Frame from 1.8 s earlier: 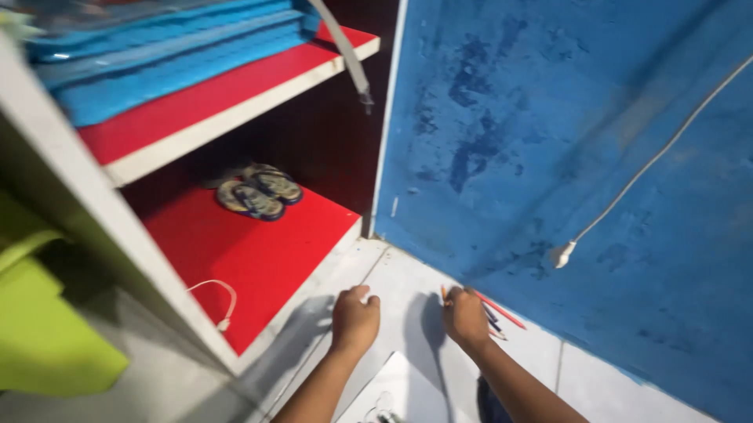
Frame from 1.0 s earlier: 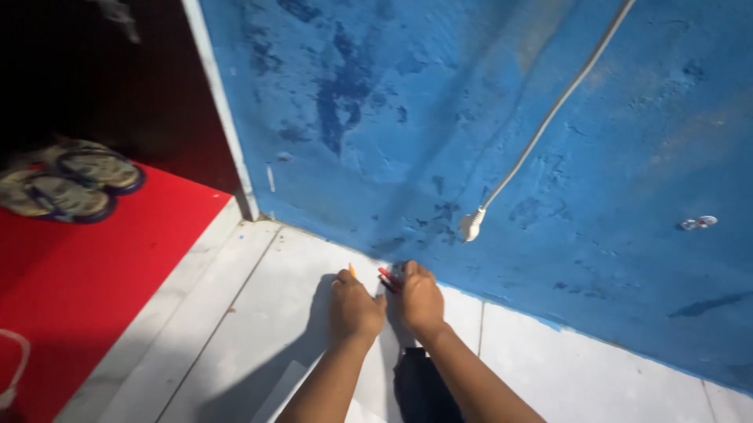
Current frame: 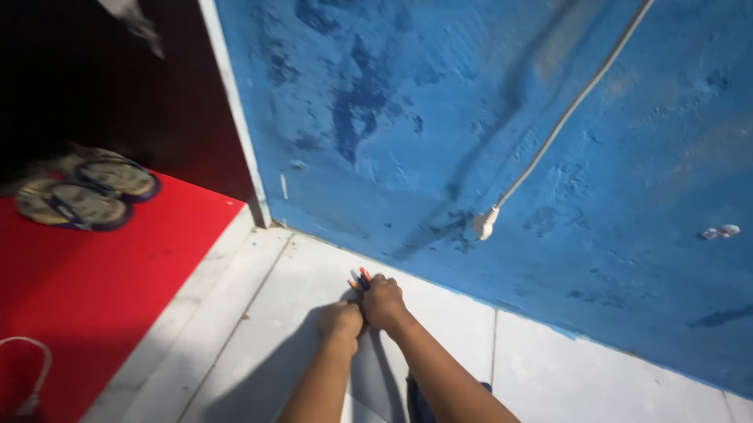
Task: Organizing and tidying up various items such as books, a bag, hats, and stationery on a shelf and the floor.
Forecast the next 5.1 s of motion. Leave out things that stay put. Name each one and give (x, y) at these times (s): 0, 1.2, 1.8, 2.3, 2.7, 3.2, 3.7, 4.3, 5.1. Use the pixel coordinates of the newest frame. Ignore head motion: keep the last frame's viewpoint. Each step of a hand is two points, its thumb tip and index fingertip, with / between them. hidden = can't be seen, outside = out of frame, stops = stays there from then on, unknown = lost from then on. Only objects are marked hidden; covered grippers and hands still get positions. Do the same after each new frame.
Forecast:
bunch of colored pencils: (362, 283) outside outside outside hidden hidden hidden hidden hidden
left hand: (358, 306)/(359, 306) outside outside outside outside outside outside outside outside
right hand: (364, 292)/(376, 286) outside outside outside outside outside outside outside outside

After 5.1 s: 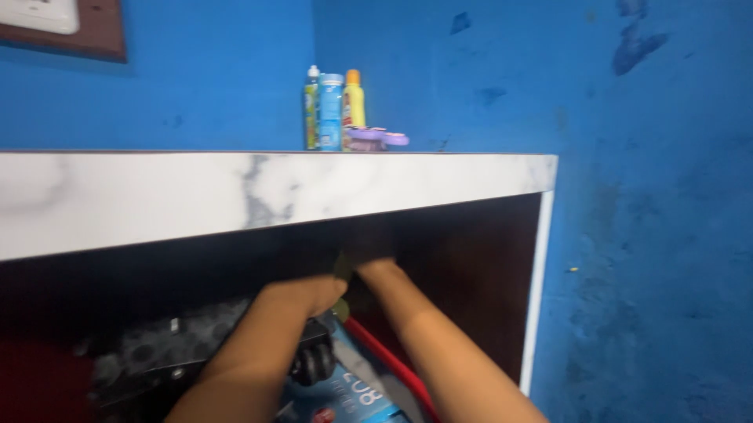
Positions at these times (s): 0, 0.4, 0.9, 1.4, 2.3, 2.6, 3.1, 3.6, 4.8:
left hand: (347, 286)/(337, 254) (337, 291)/(333, 259) (332, 295)/(333, 239) (294, 373)/(288, 300) outside outside outside outside outside
right hand: (343, 229)/(344, 210) (336, 243)/(336, 228) (338, 279)/(345, 273) (322, 296)/(340, 277) outside outside outside outside outside

